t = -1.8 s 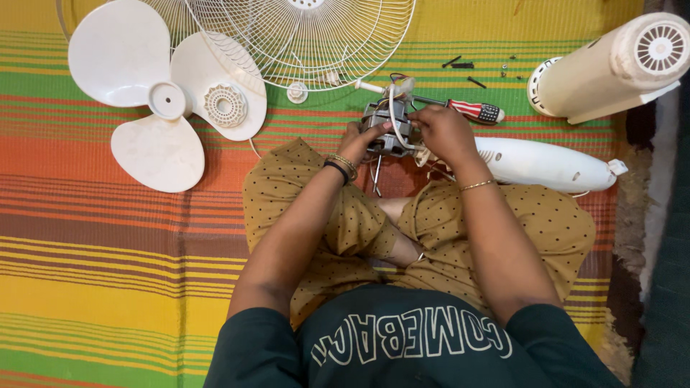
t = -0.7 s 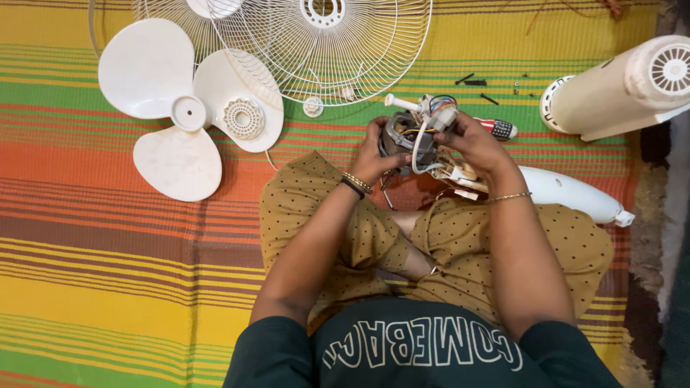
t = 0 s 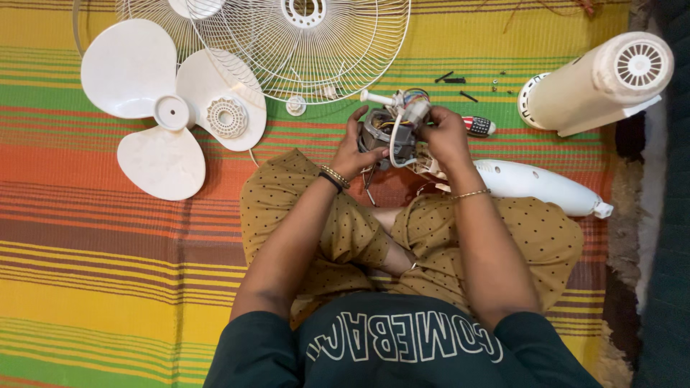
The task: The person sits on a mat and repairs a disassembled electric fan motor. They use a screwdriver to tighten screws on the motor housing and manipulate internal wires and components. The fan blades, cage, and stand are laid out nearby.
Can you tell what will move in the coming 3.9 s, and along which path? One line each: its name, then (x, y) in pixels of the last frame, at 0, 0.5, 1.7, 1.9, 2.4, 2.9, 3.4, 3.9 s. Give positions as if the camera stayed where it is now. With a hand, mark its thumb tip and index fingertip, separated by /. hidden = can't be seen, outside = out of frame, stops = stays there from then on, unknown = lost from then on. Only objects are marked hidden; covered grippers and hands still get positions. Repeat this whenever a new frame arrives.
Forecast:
right hand: (414, 125)/(414, 117) (418, 123)/(431, 100) (405, 135)/(416, 93) (404, 130)/(420, 92) (407, 122)/(415, 98) (414, 117)/(413, 97) (404, 129)/(401, 113) (408, 127)/(407, 110)

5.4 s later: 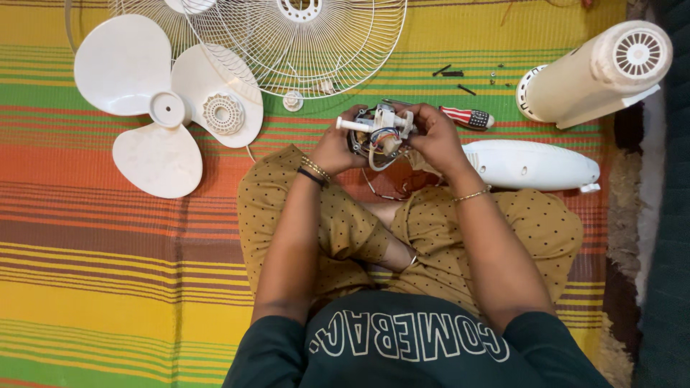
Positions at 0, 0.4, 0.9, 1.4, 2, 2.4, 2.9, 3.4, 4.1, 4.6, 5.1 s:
fan motor assembly with attached white column: (379, 133) (374, 133) (377, 134) (374, 133) (388, 130) (400, 105) (400, 118) (401, 126) (350, 149) stops
screwdriver with flag-pattern handle: (453, 114) (453, 114) (458, 113) (528, 92) (538, 128) (553, 121) (540, 116) (542, 124) (478, 158) (407, 167) (401, 169)
left hand: (371, 163)/(362, 107) (368, 160)/(361, 106) (369, 160)/(362, 105) (360, 148)/(338, 95) (392, 134)/(372, 111) (400, 105)/(392, 90) (418, 129)/(393, 104) (411, 136)/(388, 106) (342, 153)/(340, 124) (344, 152)/(345, 125) (345, 151)/(345, 127)
right hand: (407, 141)/(401, 117) (409, 143)/(408, 116) (470, 132)/(488, 110) (522, 80)/(550, 70) (576, 99)/(581, 94) (593, 104)/(603, 97) (588, 101)/(596, 93) (586, 104)/(592, 95) (521, 165)/(553, 144) (475, 185)/(512, 165) (470, 185)/(508, 163)

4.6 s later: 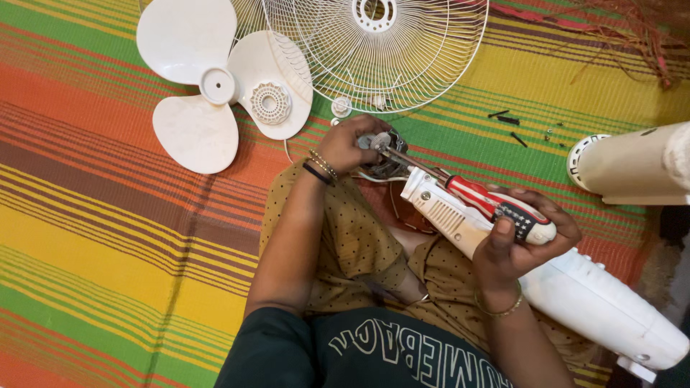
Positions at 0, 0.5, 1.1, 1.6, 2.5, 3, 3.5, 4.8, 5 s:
screwdriver with flag-pattern handle: (464, 190) (458, 188) (458, 186) (454, 191) (472, 179) (468, 179) (457, 189) (453, 190) (449, 192)
right hand: (504, 222)/(545, 211) (498, 220)/(541, 207) (493, 218)/(532, 206) (483, 230)/(507, 229) (515, 215)/(520, 199) (520, 214)/(505, 218) (484, 222)/(506, 198) (484, 218)/(507, 187) (480, 233)/(475, 219)

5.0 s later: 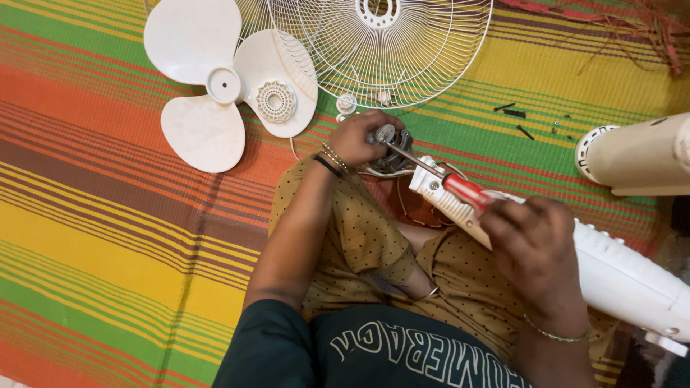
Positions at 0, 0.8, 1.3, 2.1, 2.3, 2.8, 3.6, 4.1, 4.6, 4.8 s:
fan motor assembly with attached white column: (390, 147) (390, 146) (392, 143) (393, 146) (396, 146) (398, 150) (406, 146) (410, 158) (420, 149) (416, 143)
screwdriver with flag-pattern handle: (457, 186) (466, 187) (480, 176) (478, 178) (486, 177) (495, 171) (507, 231) (542, 241) (540, 201) (531, 196)
left hand: (380, 150)/(398, 125) (382, 148)/(396, 126) (381, 143)/(395, 121) (386, 147)/(399, 123) (388, 146)/(402, 123) (391, 144)/(405, 120) (397, 142)/(410, 119) (411, 154)/(424, 133) (408, 147)/(424, 130) (405, 148)/(420, 130)
right hand: (489, 227)/(485, 213) (490, 212)/(522, 186) (526, 196)/(543, 161) (531, 200)/(537, 183) (528, 217)/(550, 175) (529, 201)/(540, 184) (526, 224)/(542, 211) (601, 222)/(623, 198) (573, 214)/(603, 198) (571, 214)/(589, 196)

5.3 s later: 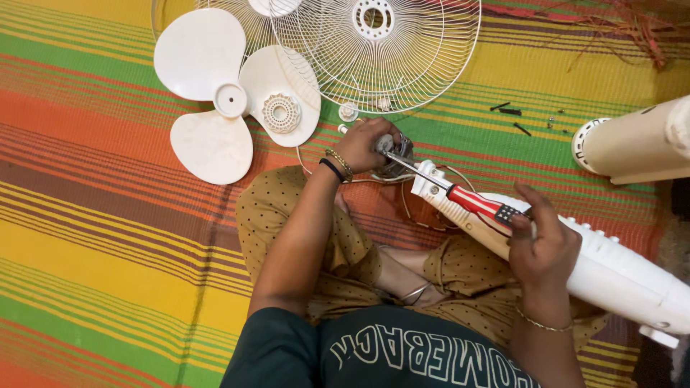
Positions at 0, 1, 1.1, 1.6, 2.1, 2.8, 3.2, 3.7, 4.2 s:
fan motor assembly with attached white column: (394, 155) (408, 155) (410, 155) (406, 156) (411, 158) (416, 155) (405, 151) (400, 153) (395, 151)
screwdriver with flag-pattern handle: (460, 196) (482, 140) (477, 154) stops
left hand: (383, 160)/(394, 140) (404, 159)/(416, 143) (407, 159)/(417, 143) (411, 161)/(418, 146) (403, 164)/(420, 146) (410, 166)/(429, 137) (409, 122)/(399, 88) (362, 112)/(349, 89) (369, 135)/(388, 136)
right hand: (512, 210)/(521, 187) (478, 154)/(487, 144) (443, 156)/(451, 148) (407, 165)/(414, 161) (510, 142)/(516, 147) (544, 125)/(549, 128) (402, 167)/(416, 119) (388, 164)/(411, 128) (388, 179)/(414, 129)

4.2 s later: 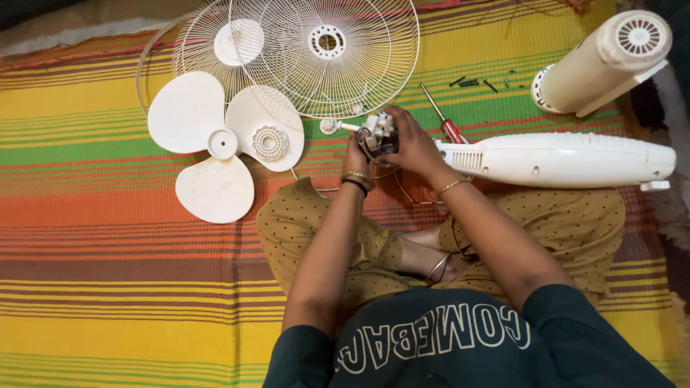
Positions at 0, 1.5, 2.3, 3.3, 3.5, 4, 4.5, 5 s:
fan motor assembly with attached white column: (378, 137) (414, 147) (415, 145) (403, 144) (403, 145) (414, 156) stops
left hand: (351, 132)/(370, 128) (401, 182)/(388, 128) (412, 176)/(389, 138) (406, 159)/(391, 156) (405, 158)/(389, 155) (407, 167)/(398, 161) (399, 173)/(391, 151) (401, 171)/(393, 152)
right hand: (377, 161)/(387, 109) (414, 172)/(441, 121) (422, 157)/(433, 103) (421, 142)/(437, 113) (420, 141)/(432, 118) (420, 164)/(430, 130) (415, 170)/(429, 127) (415, 164)/(431, 129)

